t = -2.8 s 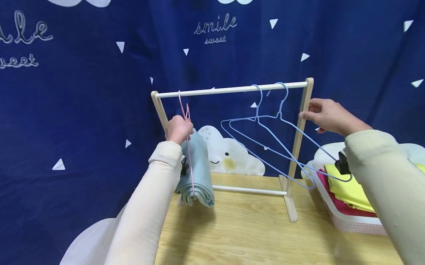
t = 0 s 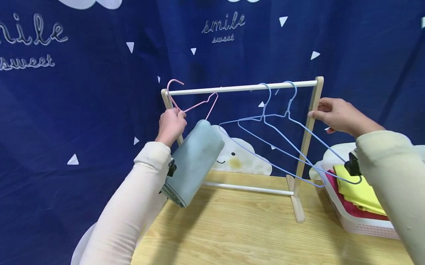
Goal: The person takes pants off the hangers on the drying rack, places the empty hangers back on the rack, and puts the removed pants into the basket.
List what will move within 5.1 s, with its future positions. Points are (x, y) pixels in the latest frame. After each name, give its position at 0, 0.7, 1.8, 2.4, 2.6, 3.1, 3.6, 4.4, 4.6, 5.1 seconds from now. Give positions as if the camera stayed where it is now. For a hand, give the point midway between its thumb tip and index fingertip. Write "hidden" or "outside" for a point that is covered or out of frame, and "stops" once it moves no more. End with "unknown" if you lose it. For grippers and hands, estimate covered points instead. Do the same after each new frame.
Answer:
pink wire hanger: (182, 115) (174, 125) (230, 162) (243, 167) (244, 168) (250, 168) (249, 164) (243, 162) stops
folded pale teal pants: (194, 162) (187, 175) (203, 204) (233, 215) (246, 220) (256, 216) (267, 215) (271, 218) (271, 218) (270, 214)
left hand: (185, 114) (173, 126) (226, 162) (240, 168) (240, 170) (250, 169) (253, 163) (248, 160) stops
right hand: (311, 109) (312, 110) (311, 110) (312, 109) (310, 109) (311, 108) (311, 109) (310, 110) (312, 109) (331, 117)

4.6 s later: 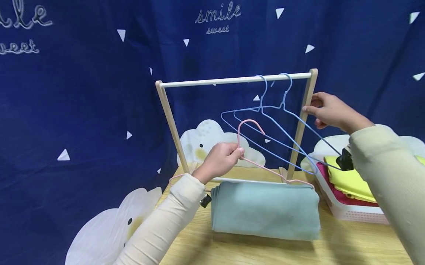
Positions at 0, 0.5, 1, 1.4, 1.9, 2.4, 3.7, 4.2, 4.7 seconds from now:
pink wire hanger: (240, 156) (238, 156) (233, 156) (230, 156) (229, 158) (231, 159) (240, 162) (239, 162) (243, 162)
left hand: (244, 154) (242, 153) (238, 153) (235, 154) (234, 156) (236, 157) (246, 160) (244, 159) (248, 160)
right hand: (306, 103) (325, 111) (339, 139) (345, 176) (334, 201) (321, 206) (306, 195) (298, 204) (294, 202)

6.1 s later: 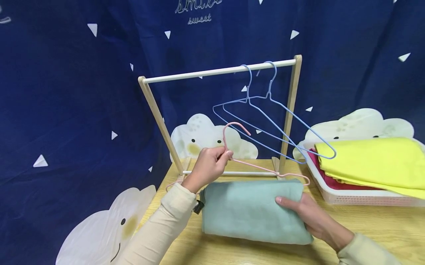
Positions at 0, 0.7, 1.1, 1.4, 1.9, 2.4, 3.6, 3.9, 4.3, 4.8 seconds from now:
folded pale teal pants: (255, 211) (259, 211) (259, 212) (260, 214) (259, 212) (260, 210) (259, 208) (259, 207) (258, 206) (259, 203)
right hand: (277, 197) (281, 199) (282, 200) (280, 199) (278, 196) (278, 195) (279, 188) (278, 186) (277, 182) (277, 188)

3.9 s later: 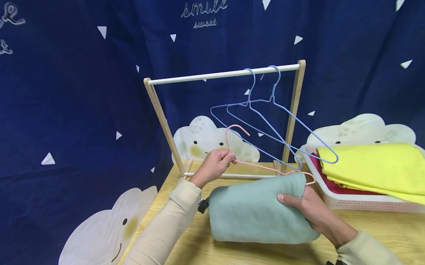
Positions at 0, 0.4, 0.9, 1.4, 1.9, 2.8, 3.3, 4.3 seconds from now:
right hand: (281, 189) (280, 184) (280, 191) (275, 195) (273, 195) (271, 194) (269, 195) (279, 192)

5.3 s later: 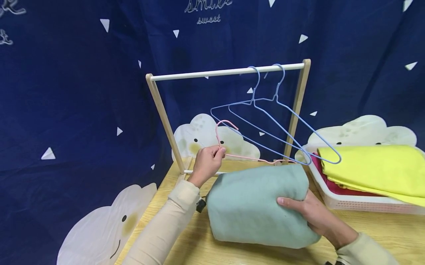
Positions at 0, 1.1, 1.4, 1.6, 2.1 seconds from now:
left hand: (224, 155) (219, 155) (217, 156) stops

